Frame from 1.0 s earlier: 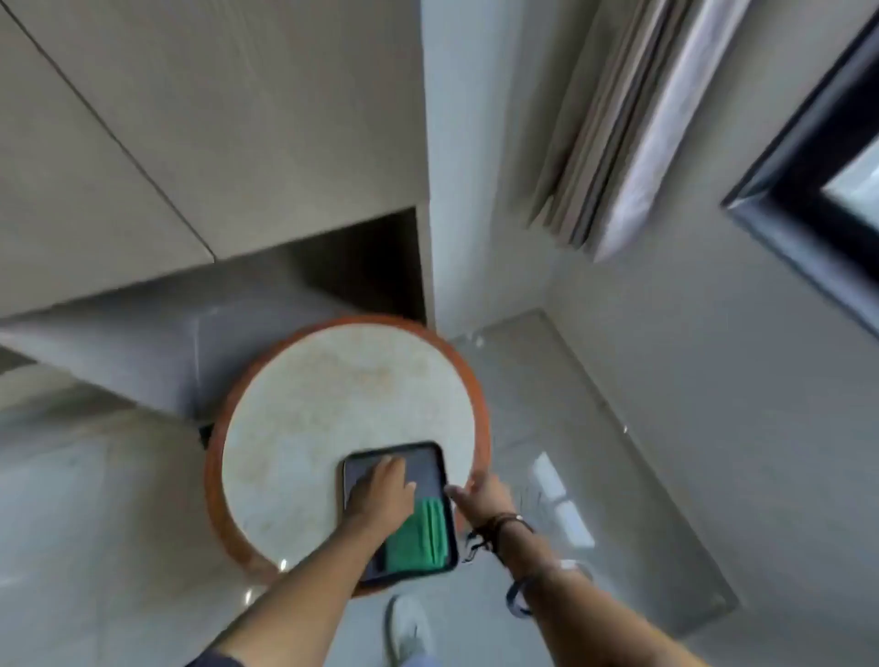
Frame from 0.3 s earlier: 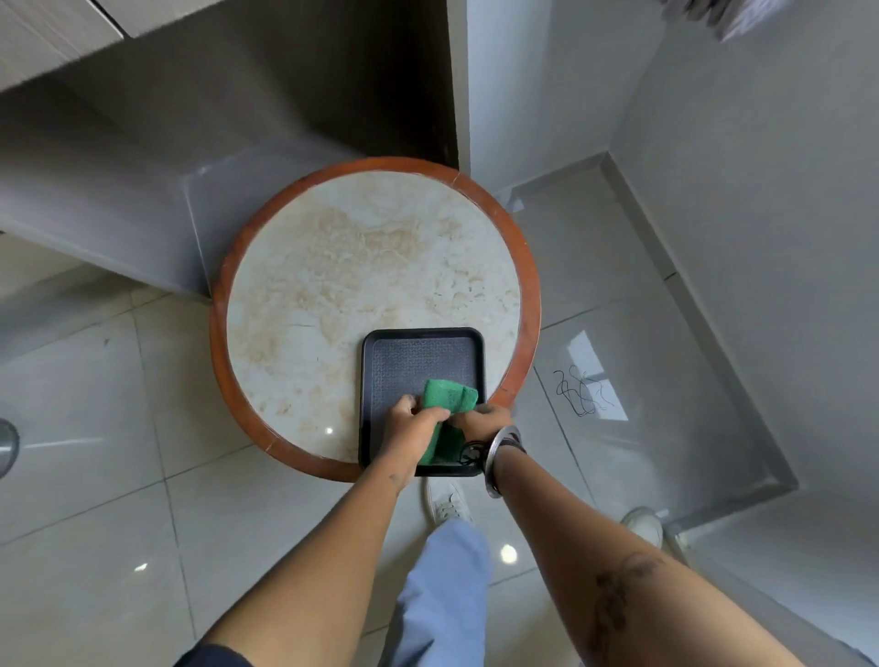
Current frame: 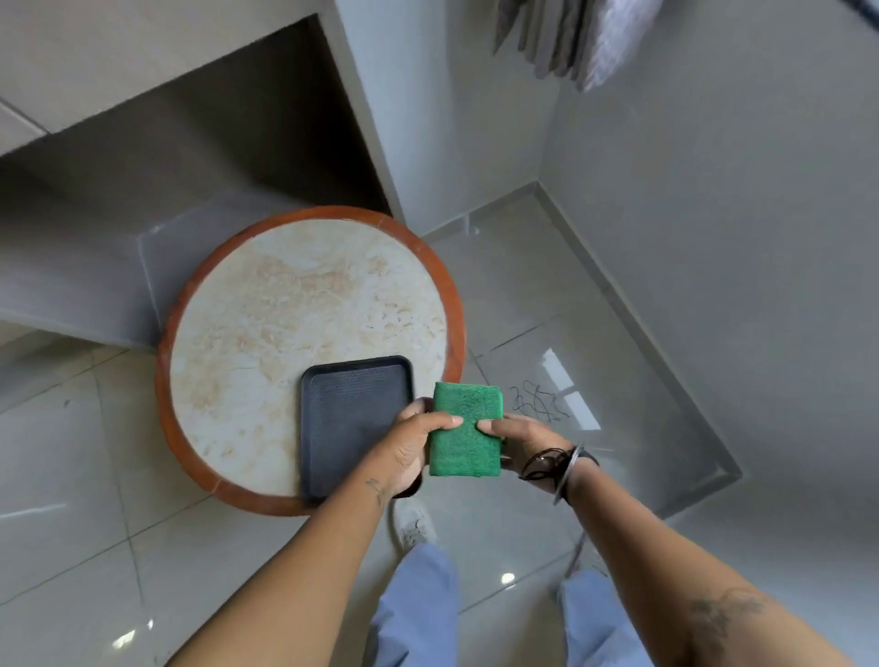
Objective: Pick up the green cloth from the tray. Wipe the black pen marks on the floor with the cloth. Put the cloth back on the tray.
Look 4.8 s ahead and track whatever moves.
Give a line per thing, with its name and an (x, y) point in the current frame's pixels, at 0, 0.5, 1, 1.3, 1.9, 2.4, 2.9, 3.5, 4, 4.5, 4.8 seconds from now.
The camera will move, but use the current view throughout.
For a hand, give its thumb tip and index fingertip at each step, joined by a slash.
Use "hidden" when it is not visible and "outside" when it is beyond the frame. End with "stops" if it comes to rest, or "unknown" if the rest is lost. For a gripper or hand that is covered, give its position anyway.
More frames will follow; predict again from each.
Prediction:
folded green cloth: (466, 429) (602, 416) (555, 428) (537, 439) (542, 431) (572, 384) (538, 383) (512, 373) (539, 463) (558, 402) (545, 443)
left hand: (464, 425)/(463, 408) (528, 443)/(509, 425) (506, 452)/(491, 402) (506, 454)/(491, 402) (506, 453)/(491, 402) (506, 454)/(491, 401) (507, 453)/(490, 402) (507, 453)/(491, 401) (506, 453)/(490, 401) (516, 435)/(501, 419) (535, 441)/(533, 451)
right hand: (476, 429)/(468, 421) (600, 427)/(604, 423) (532, 449)/(550, 426) (529, 470)/(533, 439) (541, 441)/(547, 418) (545, 392)/(566, 381) (513, 406)/(523, 386) (506, 399)/(509, 377) (555, 489)/(540, 466) (557, 419)/(559, 415) (556, 444)/(543, 438)

